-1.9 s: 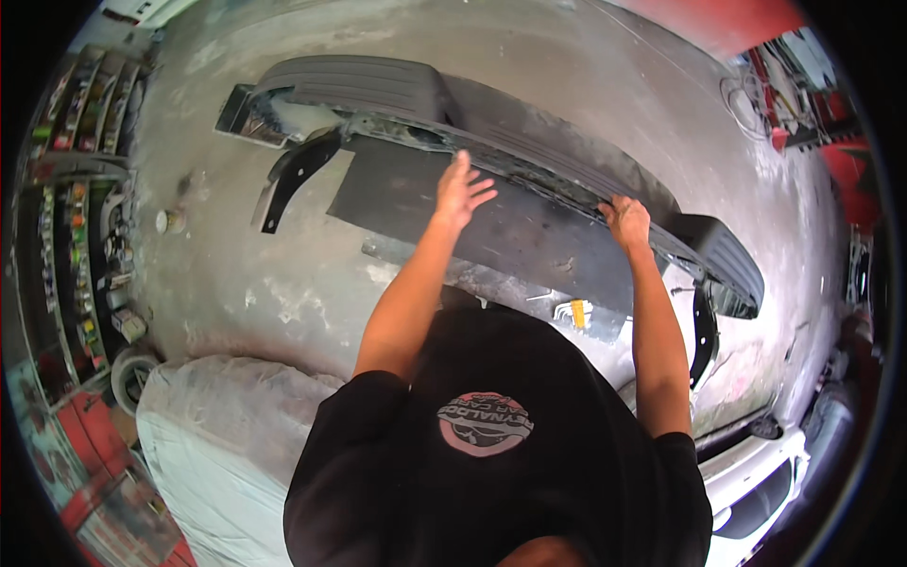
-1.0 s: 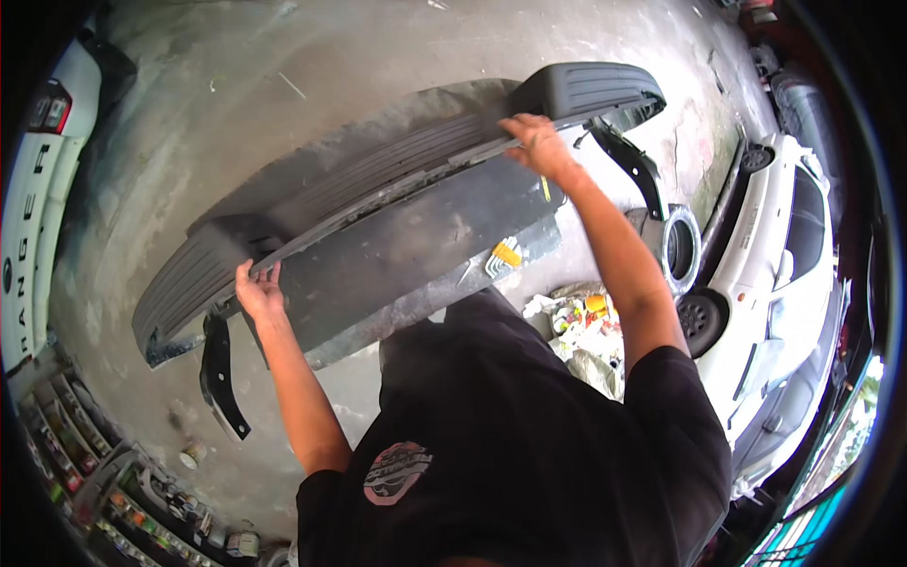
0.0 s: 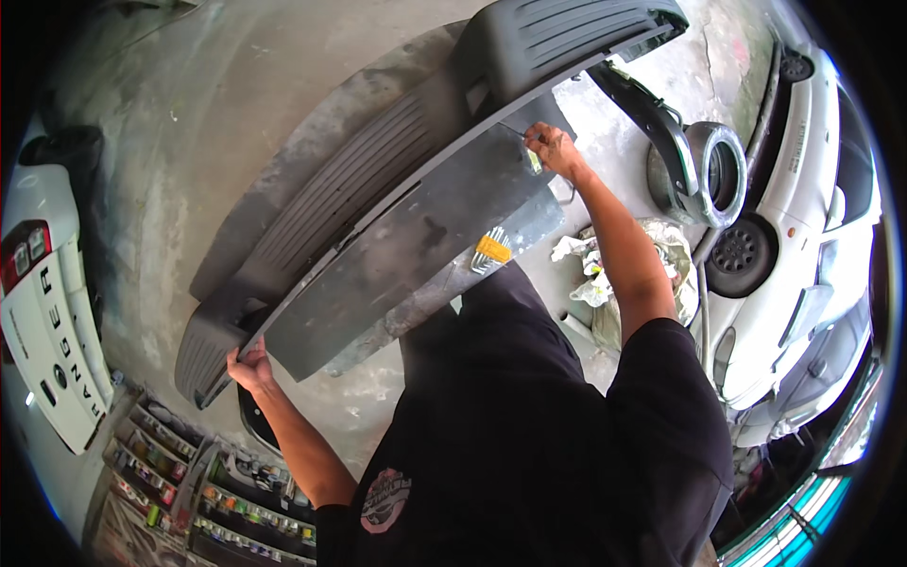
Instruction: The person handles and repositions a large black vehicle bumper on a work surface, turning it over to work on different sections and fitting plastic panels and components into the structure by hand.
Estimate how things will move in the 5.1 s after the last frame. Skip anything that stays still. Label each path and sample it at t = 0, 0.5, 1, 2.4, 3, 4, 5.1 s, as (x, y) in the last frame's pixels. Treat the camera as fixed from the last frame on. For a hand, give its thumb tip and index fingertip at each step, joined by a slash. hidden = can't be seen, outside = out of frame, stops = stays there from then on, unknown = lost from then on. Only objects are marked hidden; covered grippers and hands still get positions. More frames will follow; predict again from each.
large black vehicle bumper: (361, 177) (360, 173) (377, 169) (392, 278) (401, 268) (380, 234) (382, 225)
left hand: (235, 343)/(233, 329) (233, 332)/(236, 318) (238, 336)/(240, 323) (284, 396)/(274, 383) (286, 394)/(280, 380) (229, 311)/(238, 315) (254, 301)/(235, 303)
right hand: (529, 144)/(527, 133) (566, 169)/(560, 158) (543, 170)/(545, 155) (620, 146)/(615, 132) (573, 145)/(575, 140) (477, 46)/(521, 63) (454, 204)/(459, 164)

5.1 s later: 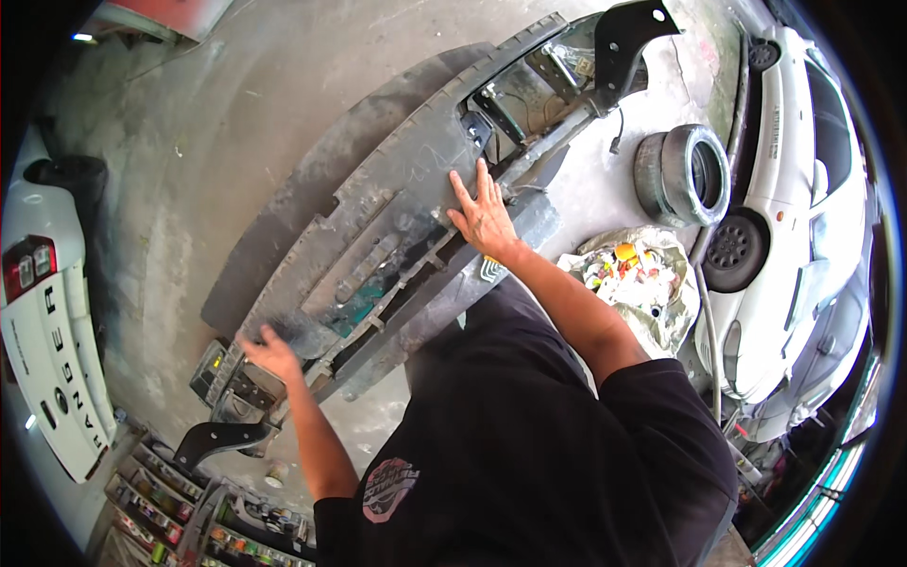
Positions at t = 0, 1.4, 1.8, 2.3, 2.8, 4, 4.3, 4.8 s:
large black vehicle bumper: (385, 241) (366, 216) stops
left hand: (263, 322)/(243, 327) (353, 356)/(346, 347) (402, 379)/(403, 374) (417, 395)/(421, 388) (394, 420)/(394, 415) (271, 453)/(271, 445) (244, 419)/(238, 410) (252, 397)/(250, 392)
right hand: (451, 209)/(452, 170) (569, 290)/(572, 285) (538, 297)/(535, 287) (538, 288)/(533, 279) (456, 296)/(453, 286) (335, 389)/(316, 374) (358, 401)/(352, 383) (393, 422)/(396, 406)

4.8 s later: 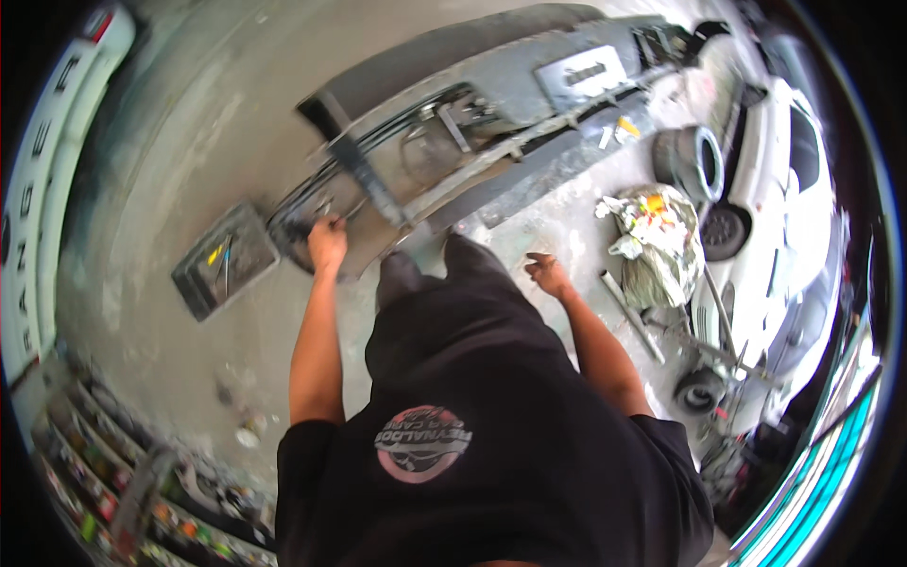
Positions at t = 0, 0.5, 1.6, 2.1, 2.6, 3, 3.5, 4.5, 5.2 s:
left hand: (341, 217)/(336, 214) (333, 238)/(326, 231) (581, 173)/(576, 172) (632, 102)/(630, 102) (634, 100)/(630, 100) (644, 92)/(640, 92) (649, 100)/(646, 99) (667, 134)/(661, 135) (663, 121)/(657, 121)
right hand: (527, 264)/(527, 251) (526, 258)/(525, 246) (634, 251)/(631, 248) (673, 176)/(667, 174) (668, 100)/(665, 93) (658, 93)/(652, 93) (671, 94)/(666, 89) (636, 54)/(626, 44) (638, 57)/(629, 53)

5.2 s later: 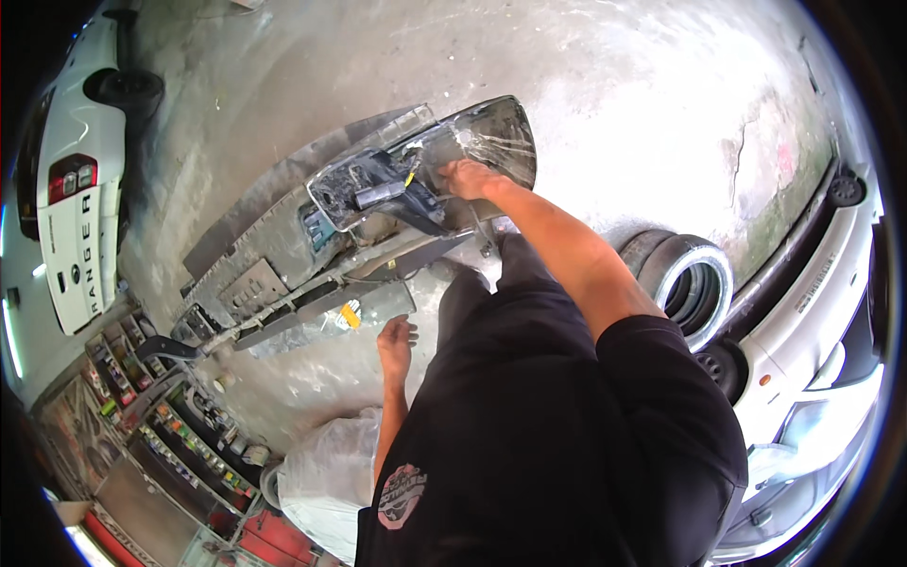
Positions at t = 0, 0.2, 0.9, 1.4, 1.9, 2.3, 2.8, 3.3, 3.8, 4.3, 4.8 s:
large black vehicle bumper: (295, 248) (295, 248) (295, 248) (295, 247) (297, 249) (300, 249) (304, 248) (312, 256) stops
left hand: (404, 321)/(407, 314) (404, 319)/(408, 312) (420, 317)/(423, 310) (430, 301)/(433, 293) (437, 279)/(438, 270) (440, 280)/(442, 272) (407, 247)/(415, 244) (347, 161)/(334, 151) (369, 167)/(347, 143) (372, 162)/(361, 141) (370, 165)/(359, 140)
right hand: (449, 183)/(447, 171) (449, 189)/(445, 174) (546, 131)/(541, 136) (520, 94)/(515, 86) (522, 92)/(515, 83) (519, 82)/(522, 80) (525, 86)/(529, 85) stops

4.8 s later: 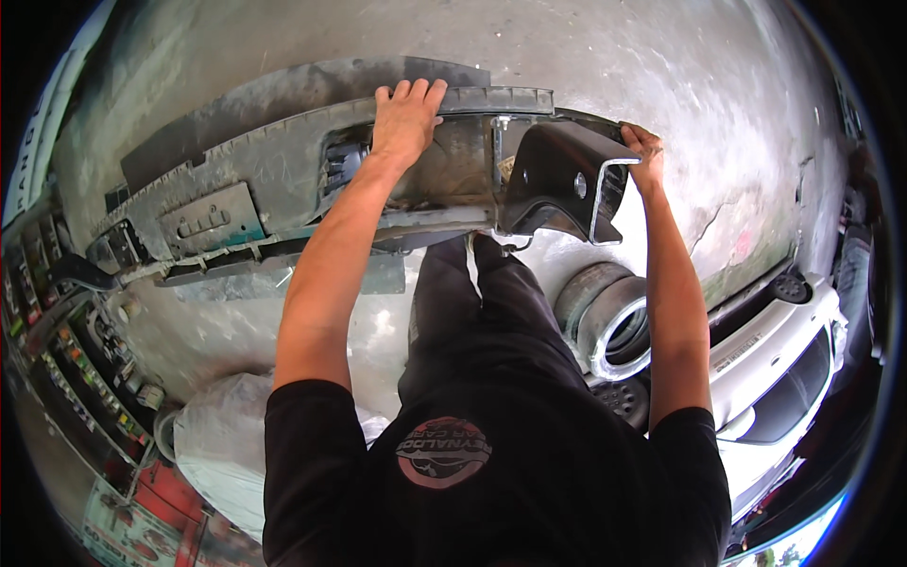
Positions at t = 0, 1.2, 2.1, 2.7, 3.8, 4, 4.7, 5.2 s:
large black vehicle bumper: (286, 187) (279, 175) (306, 166) (303, 162) (308, 165) (305, 159) (286, 184) (289, 183)
left hand: (438, 113)/(443, 80) (440, 114)/(433, 91) (428, 114)/(412, 83) (430, 111)/(415, 83) (438, 112)/(420, 86) (441, 113)/(419, 81) (448, 221)/(436, 192) (451, 209)/(440, 183)
right hand: (624, 124)/(621, 120) (618, 126)/(614, 120) (607, 127)/(606, 124) (610, 124)/(604, 124) (614, 122)/(606, 119) (614, 124)/(607, 122) (612, 117)/(606, 112) (605, 206)/(598, 202)

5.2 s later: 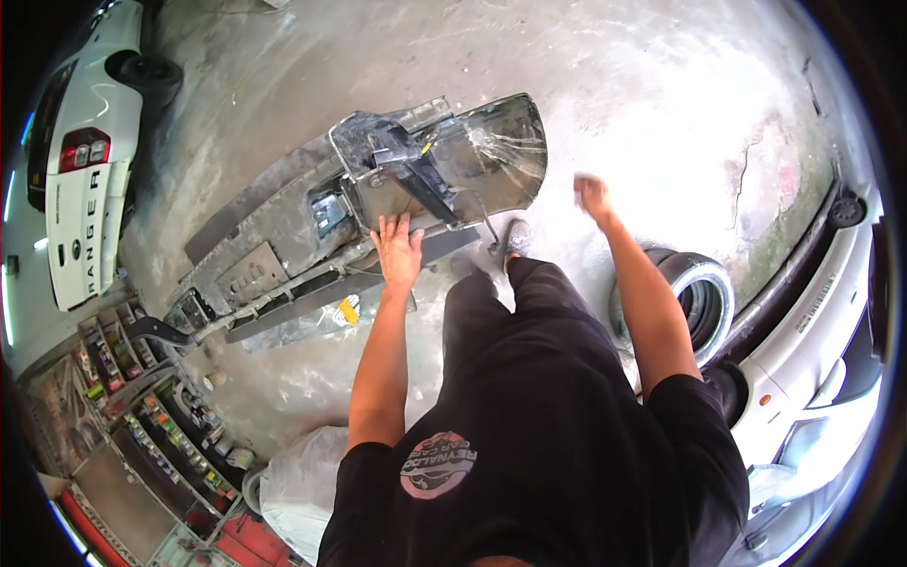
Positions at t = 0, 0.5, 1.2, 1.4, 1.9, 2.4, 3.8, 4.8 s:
large black vehicle bumper: (298, 238) (298, 238) (298, 238) (297, 240) (301, 236) (302, 238) (336, 214) (345, 204)
left hand: (421, 227)/(407, 209) (422, 228)/(408, 206) (466, 200)/(416, 179) (449, 193)/(421, 184) (445, 197)/(427, 186) (443, 195)/(428, 188) (515, 101)/(516, 94) (512, 103)/(521, 102)
right hand: (579, 179)/(576, 180) (586, 299)/(583, 297) (549, 107)/(550, 110) (519, 90)/(529, 96) (518, 90)/(524, 92) (535, 83)/(517, 93) (525, 130)/(523, 118) (526, 134)/(532, 114)

